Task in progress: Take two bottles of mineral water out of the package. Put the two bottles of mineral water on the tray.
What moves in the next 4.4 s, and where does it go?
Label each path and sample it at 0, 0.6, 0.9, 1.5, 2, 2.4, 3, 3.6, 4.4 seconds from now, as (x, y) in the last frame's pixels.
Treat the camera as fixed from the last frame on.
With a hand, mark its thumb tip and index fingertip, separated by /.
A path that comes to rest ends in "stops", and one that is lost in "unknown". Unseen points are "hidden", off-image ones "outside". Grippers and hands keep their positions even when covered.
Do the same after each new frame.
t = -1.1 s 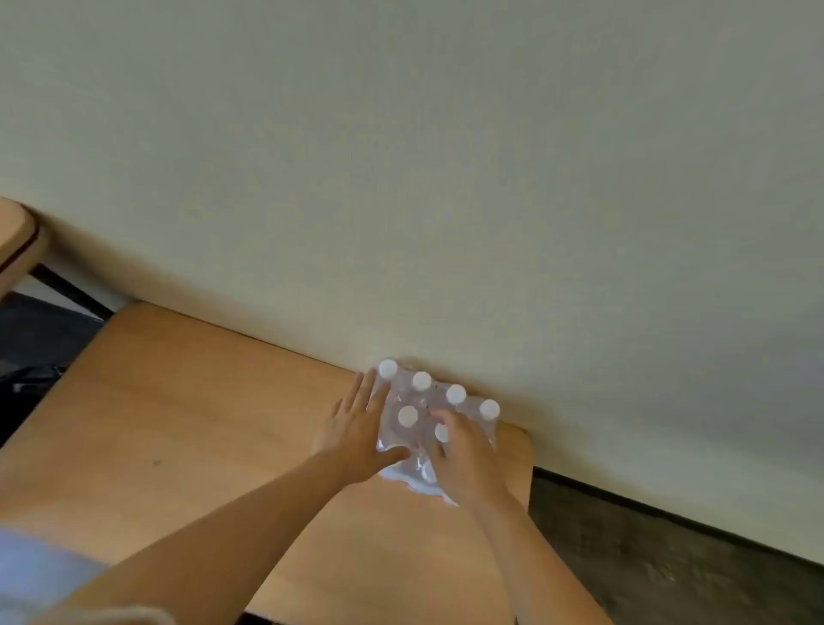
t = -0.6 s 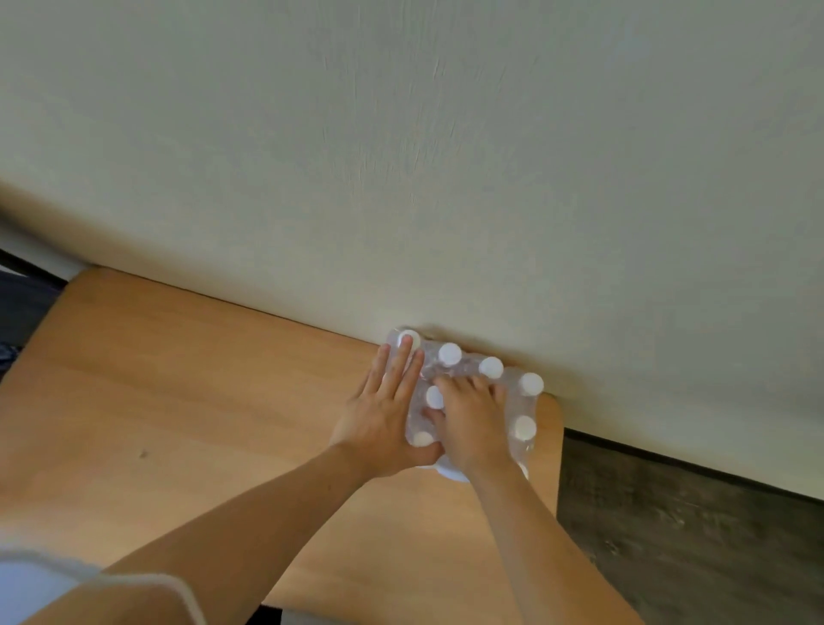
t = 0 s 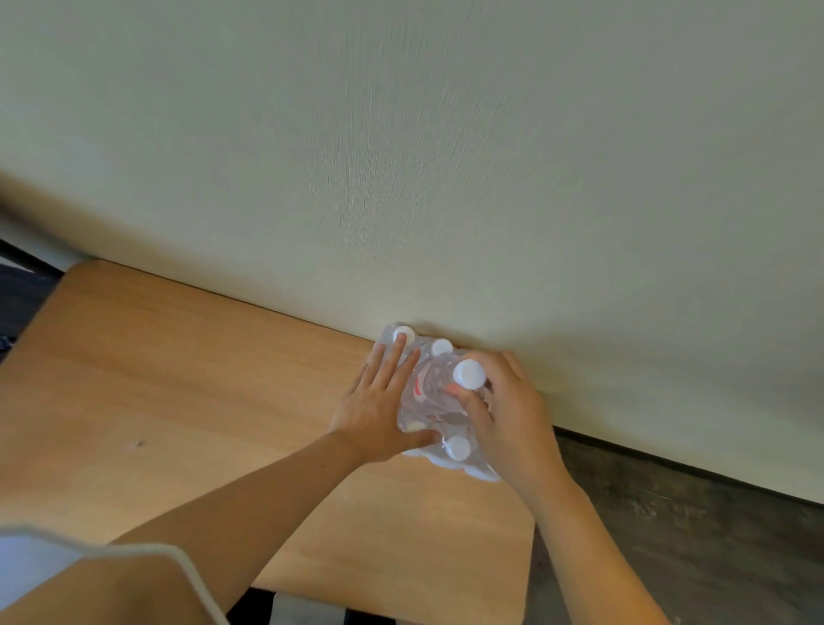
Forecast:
clear water bottle with white cap: (438, 389) (430, 385) (423, 386) (424, 390) (397, 386) (404, 388) (400, 384) (397, 394) outside
clear water bottle with white cap: (465, 417) (465, 417) (458, 419) (465, 415) (506, 423) (483, 426) (457, 397) (465, 391) outside
left hand: (443, 436)/(412, 344) (447, 435)/(429, 386) (436, 439)/(417, 390) (437, 439)/(416, 394) (428, 423)/(403, 390) (429, 428)/(403, 386) (433, 418)/(404, 384) (434, 429)/(399, 394) outside
right hand: (453, 383)/(457, 367) (509, 342)/(487, 342) (465, 409)/(459, 385) (471, 405)/(475, 391) (559, 406)/(558, 373) (501, 391)/(508, 358) (419, 398)/(457, 363) (437, 421)/(466, 383) outside

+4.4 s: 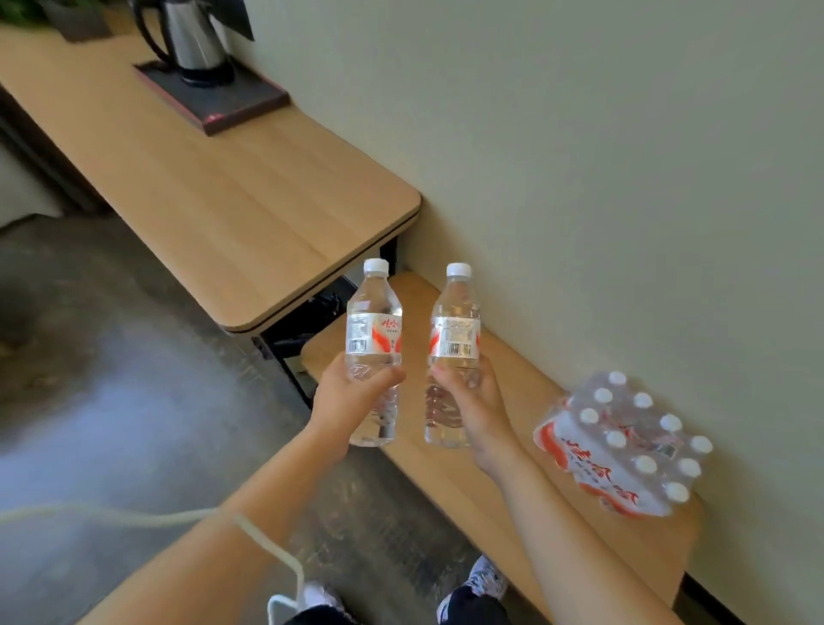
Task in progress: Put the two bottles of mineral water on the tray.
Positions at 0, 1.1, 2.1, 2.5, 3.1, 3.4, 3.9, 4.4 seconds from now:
clear water bottle with white cap: (373, 354) (29, 159) (104, 48) (181, 48) (237, 47) (234, 51) (205, 15) (210, 22)
clear water bottle with white cap: (453, 357) (97, 141) (133, 59) (195, 43) (236, 35) (243, 43) outside (204, 8)
left hand: (405, 373)/(384, 358) (57, 162)/(39, 159) (104, 59)/(110, 62) (179, 60)/(183, 54) (235, 64)/(237, 42) (233, 68)/(236, 40) outside (222, 2)/outside
right hand: (432, 367)/(451, 350) (78, 149)/(114, 156) (135, 75)/(153, 80) (192, 57)/(216, 65) (235, 58)/(255, 47) (240, 66)/(261, 54) (220, 9)/outside (233, 11)/(239, 7)

